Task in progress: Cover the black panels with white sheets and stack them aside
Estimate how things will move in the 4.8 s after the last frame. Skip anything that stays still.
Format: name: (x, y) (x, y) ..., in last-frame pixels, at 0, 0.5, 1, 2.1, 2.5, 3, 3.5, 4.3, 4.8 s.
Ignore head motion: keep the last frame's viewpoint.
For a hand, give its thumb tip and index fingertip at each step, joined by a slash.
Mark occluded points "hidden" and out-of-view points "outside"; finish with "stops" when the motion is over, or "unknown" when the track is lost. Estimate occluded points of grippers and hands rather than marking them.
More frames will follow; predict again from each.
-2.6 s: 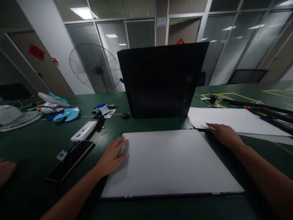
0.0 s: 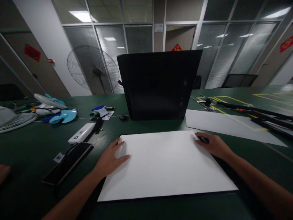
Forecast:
black flat panel: (164, 164) (164, 164) (164, 164) hidden hidden hidden hidden hidden (168, 156)
opaque white sheet: (164, 163) (162, 164) (162, 164) (162, 164) (162, 164) (162, 164) (162, 164) (162, 164) (166, 150)
frosted white translucent sheet: (229, 125) (229, 125) (236, 127) (169, 173) (166, 169) (164, 165) (162, 162) (162, 162) (165, 150)
left hand: (128, 155)/(124, 142) (127, 156)/(124, 142) (128, 155)/(125, 142) (128, 156)/(122, 141) (125, 151)/(120, 139) (126, 152)/(123, 139) (127, 156)/(127, 143) (120, 148)/(125, 142) (119, 153)/(124, 140)
right hand: (196, 140)/(195, 135) (207, 132)/(210, 125) (218, 130)/(217, 128) (183, 148)/(181, 143) (181, 153)/(180, 150) (176, 157)/(178, 151) (172, 175)/(169, 153) (178, 205)/(168, 200) (201, 184)/(181, 175)

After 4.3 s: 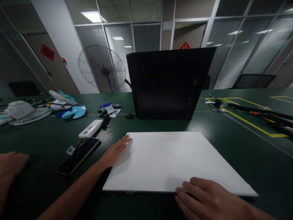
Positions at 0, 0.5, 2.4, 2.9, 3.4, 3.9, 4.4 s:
black flat panel: hidden (176, 156) hidden hidden hidden (159, 152) (165, 153)
opaque white sheet: (171, 161) (174, 150) hidden (240, 124) stops
frosted white translucent sheet: (171, 161) (174, 150) hidden (240, 124) stops
left hand: (127, 145)/(131, 139) (126, 150)/(131, 138) (131, 149)/(133, 137) (131, 150)/(133, 138) (113, 133)/(119, 134) (128, 148)/(126, 138) (130, 151)/(129, 138)
right hand: (187, 207)/(176, 201) (213, 188)/(192, 177) unknown

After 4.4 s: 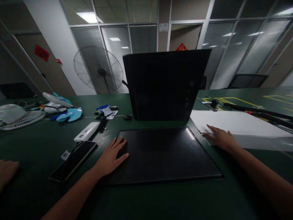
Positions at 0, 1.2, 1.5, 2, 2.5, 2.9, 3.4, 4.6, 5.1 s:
opaque white sheet: (233, 123) (233, 123) (233, 123) (233, 123) (233, 123) (237, 126) (240, 134) (165, 158) (163, 156)
gray translucent sheet with tabs: (247, 141) (174, 159) (156, 153) (161, 153) (162, 155) (162, 155) (162, 155) hidden hidden
glossy translucent sheet: hidden (256, 144) (256, 144) (256, 144) (256, 144) (260, 144) (269, 141) stops
left hand: (128, 154)/(126, 141) (126, 154)/(127, 140) (127, 157)/(129, 145) (128, 155)/(132, 145) (129, 156)/(132, 144) (129, 156)/(132, 144) (128, 156)/(131, 144) (127, 156)/(126, 140) (128, 154)/(125, 141)
right hand: (205, 133)/(207, 125) (127, 192)/(128, 171) (146, 172)/(141, 154) (213, 137)/(211, 129) (217, 134)/(213, 132) (217, 132)/(220, 133) (221, 131)/(222, 144) (181, 140)/(180, 136) (200, 141)/(199, 136)

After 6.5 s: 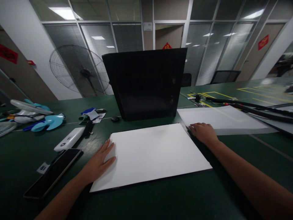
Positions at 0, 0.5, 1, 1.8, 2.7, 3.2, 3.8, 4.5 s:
frosted white translucent sheet: (217, 119) (200, 132) (157, 161) (150, 154) stops
glossy translucent sheet: (236, 129) (236, 129) (236, 129) (236, 129) (192, 150) (180, 146) (155, 152) (142, 157)
right hand: (190, 127)/(192, 127) (183, 133)/(182, 133) (168, 150)/(168, 147) (181, 137)/(180, 129) (160, 164)/(162, 143) (168, 151)/(168, 142) (162, 166)/(158, 152) (163, 186)/(154, 157)

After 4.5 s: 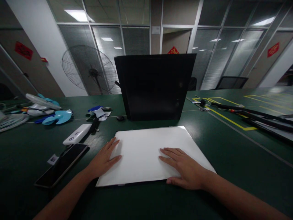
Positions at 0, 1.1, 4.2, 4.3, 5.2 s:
black flat panel: hidden (157, 156) hidden (187, 176) (151, 154)
opaque white sheet: (153, 155) (156, 149) (223, 123) stops
frosted white translucent sheet: (153, 155) (156, 149) (221, 123) stops
glossy translucent sheet: (154, 154) (154, 150) (219, 123) stops
left hand: (120, 155)/(119, 141) (110, 149)/(117, 139) (118, 147)/(120, 139) (112, 141)/(117, 138) (117, 151)/(116, 141)
right hand: (168, 185)/(159, 157) (183, 180)/(170, 175) unknown

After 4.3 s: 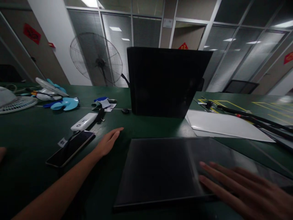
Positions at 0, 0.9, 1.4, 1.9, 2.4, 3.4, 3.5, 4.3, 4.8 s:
black flat panel: (192, 171) (157, 147) stops
frosted white translucent sheet: (224, 125) (224, 125) (224, 125) (224, 125) (224, 125) (224, 125) (224, 125) (224, 125) (253, 134)
glossy translucent sheet: (224, 125) (224, 125) (224, 125) (224, 125) (246, 133) (192, 155) (191, 156) (161, 150) (156, 148)
left hand: (119, 131)/(123, 129) (123, 141)/(121, 132) (123, 141)/(122, 131) (124, 141)/(121, 131) (124, 141)/(121, 131) (127, 143)/(124, 133) (126, 142)/(124, 133) (128, 147)/(125, 140) (127, 147)/(127, 136)
right hand: (227, 203)/(210, 185) (210, 132)/(208, 130) (197, 135)/(195, 131) (203, 131)/(210, 126) (207, 130)/(207, 129) (166, 169)/(158, 153) (172, 155)/(168, 148) (205, 132)/(209, 124) (213, 131)/(210, 131)

